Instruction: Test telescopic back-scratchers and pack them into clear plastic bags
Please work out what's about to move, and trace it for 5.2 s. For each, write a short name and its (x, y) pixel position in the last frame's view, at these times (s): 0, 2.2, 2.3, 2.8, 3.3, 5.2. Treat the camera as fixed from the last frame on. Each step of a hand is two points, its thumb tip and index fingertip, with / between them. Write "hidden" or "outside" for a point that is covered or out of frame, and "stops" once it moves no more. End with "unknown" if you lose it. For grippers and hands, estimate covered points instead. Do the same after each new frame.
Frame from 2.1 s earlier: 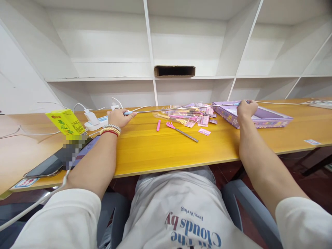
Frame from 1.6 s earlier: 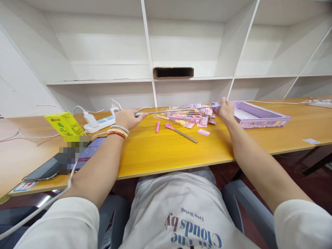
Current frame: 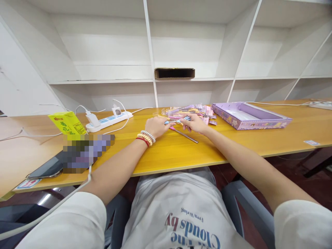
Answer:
blue telescopic back-scratcher: (177, 121) (175, 110) (176, 111) (177, 119) (175, 122) (182, 110)
left hand: (175, 124)/(165, 125) (148, 114)/(140, 117) (151, 114)/(142, 117) (168, 121)/(157, 122) (175, 123)/(163, 124) (135, 118)/(127, 120)
right hand: (180, 120)/(181, 120) (214, 101)/(211, 110) (210, 103)/(209, 112) (189, 113)/(194, 121) (183, 117)/(186, 122) (245, 99)/(244, 101)

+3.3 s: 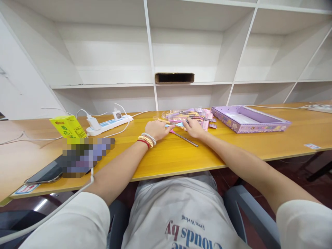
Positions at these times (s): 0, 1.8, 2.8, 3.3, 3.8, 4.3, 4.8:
blue telescopic back-scratcher: (175, 125) (182, 113) (181, 115) (178, 119) (176, 126) (176, 128) (177, 131)
left hand: (175, 126)/(164, 128) (136, 122)/(127, 123) (145, 122)/(136, 125) (167, 122)/(155, 125) (176, 128)/(166, 128) (174, 131)/(167, 132) (173, 134)/(169, 134)
right hand: (183, 121)/(186, 125) (244, 103)/(243, 105) (228, 103)/(227, 104) (193, 112)/(191, 117) (185, 119)/(181, 124) (194, 117)/(193, 123) (205, 130)/(207, 128)

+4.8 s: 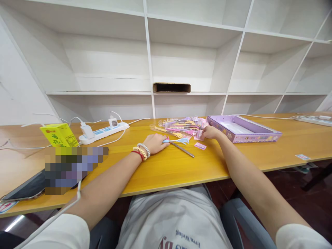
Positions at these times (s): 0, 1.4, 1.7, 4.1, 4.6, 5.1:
blue telescopic back-scratcher: (174, 141) (194, 123) (209, 113) (235, 128) (236, 119) (223, 125)
clear plastic bag: hidden hidden hidden (228, 127) (228, 116) (216, 121)
left hand: (170, 144)/(165, 144) (170, 136)/(172, 133) (159, 137)/(158, 138) (162, 142)/(159, 136) stops
right hand: (202, 140)/(204, 138) (190, 119)/(186, 128) (207, 114)/(205, 120) (236, 135)/(239, 133) (235, 128)/(236, 127) (226, 132)/(224, 131)

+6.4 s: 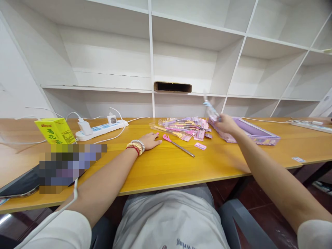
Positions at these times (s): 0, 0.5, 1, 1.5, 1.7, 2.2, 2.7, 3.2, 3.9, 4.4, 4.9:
blue telescopic back-scratcher: (215, 116) (180, 123) (195, 120) (188, 128) (187, 127) (192, 120) (183, 126) (177, 124) (168, 128) (180, 127) (175, 130)
clear plastic bag: (211, 109) (165, 127) (164, 127) (161, 127) (160, 128) (156, 127) (143, 120) (141, 115) (150, 129) (139, 143) (145, 137)
left hand: (162, 141)/(159, 135) (163, 141)/(159, 136) (162, 141)/(159, 136) (162, 141)/(159, 136) (162, 141)/(159, 136) (163, 139)/(160, 133) (166, 131)/(167, 132) (163, 126)/(160, 130) (163, 124)/(163, 130) (166, 128)/(164, 129) (153, 121)/(154, 124)
right hand: (216, 125)/(215, 123) (180, 135)/(184, 129) (193, 129)/(196, 128) (192, 137)/(191, 134) (191, 133)/(191, 132) (190, 125)/(190, 125) (176, 135)/(182, 132) (175, 129)/(178, 131) (169, 133)/(169, 132) (172, 131)/(177, 133) (175, 131)/(177, 136)

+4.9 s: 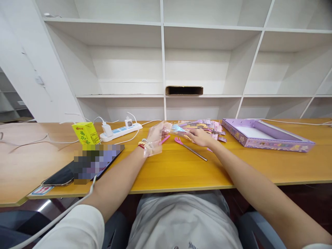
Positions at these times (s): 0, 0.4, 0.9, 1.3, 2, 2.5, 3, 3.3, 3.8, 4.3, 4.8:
blue telescopic back-scratcher: (186, 132) (186, 131) (184, 132) (179, 130) (170, 126) (169, 128) (171, 123) (170, 127) (170, 125) (169, 124) (164, 124)
clear plastic bag: (157, 138) (153, 143) (154, 147) (153, 140) (145, 112) (155, 124) (168, 118) (167, 124) (168, 124) (167, 122) (163, 124)
left hand: (165, 124)/(165, 126) (165, 121)/(165, 125) (172, 125)/(173, 125) (166, 121)/(167, 123) (174, 128)/(172, 129) (166, 122)/(166, 126) (182, 136)/(182, 136) (182, 137)/(182, 139) (182, 139)/(182, 140) (177, 130)/(177, 133) (171, 128)/(169, 131)
right hand: (187, 133)/(188, 138) (187, 132)/(187, 137) (183, 134)/(184, 138) (184, 135)/(185, 139) (181, 136)/(183, 136) (185, 142)/(182, 133) (180, 145)/(180, 133) (181, 146)/(178, 130) (179, 142)/(177, 137) (179, 141)/(179, 141) (180, 148)/(175, 141)

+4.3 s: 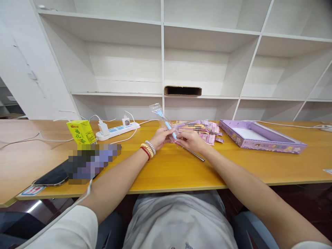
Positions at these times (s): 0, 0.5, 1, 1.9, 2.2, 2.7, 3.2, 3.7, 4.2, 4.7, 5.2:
blue telescopic back-scratcher: (168, 124) (162, 124) (173, 123) (169, 124) (171, 126) (175, 126) (175, 127) (176, 128) stops
clear plastic bag: (165, 122) (161, 124) (171, 121) (165, 119) (167, 119) (172, 119) (172, 121) stops
left hand: (175, 130)/(176, 133) (169, 128)/(168, 131) (179, 135)/(180, 136) (181, 141)/(180, 133) (181, 143)/(179, 135) (180, 146)/(179, 139) (179, 147)/(180, 140) (179, 148)/(181, 140) stops
right hand: (177, 141)/(177, 141) (178, 148)/(173, 141) (178, 143)/(182, 145) (182, 137)/(182, 131) (181, 140)/(181, 141) (184, 144)/(183, 146) (185, 144)/(182, 147) stops

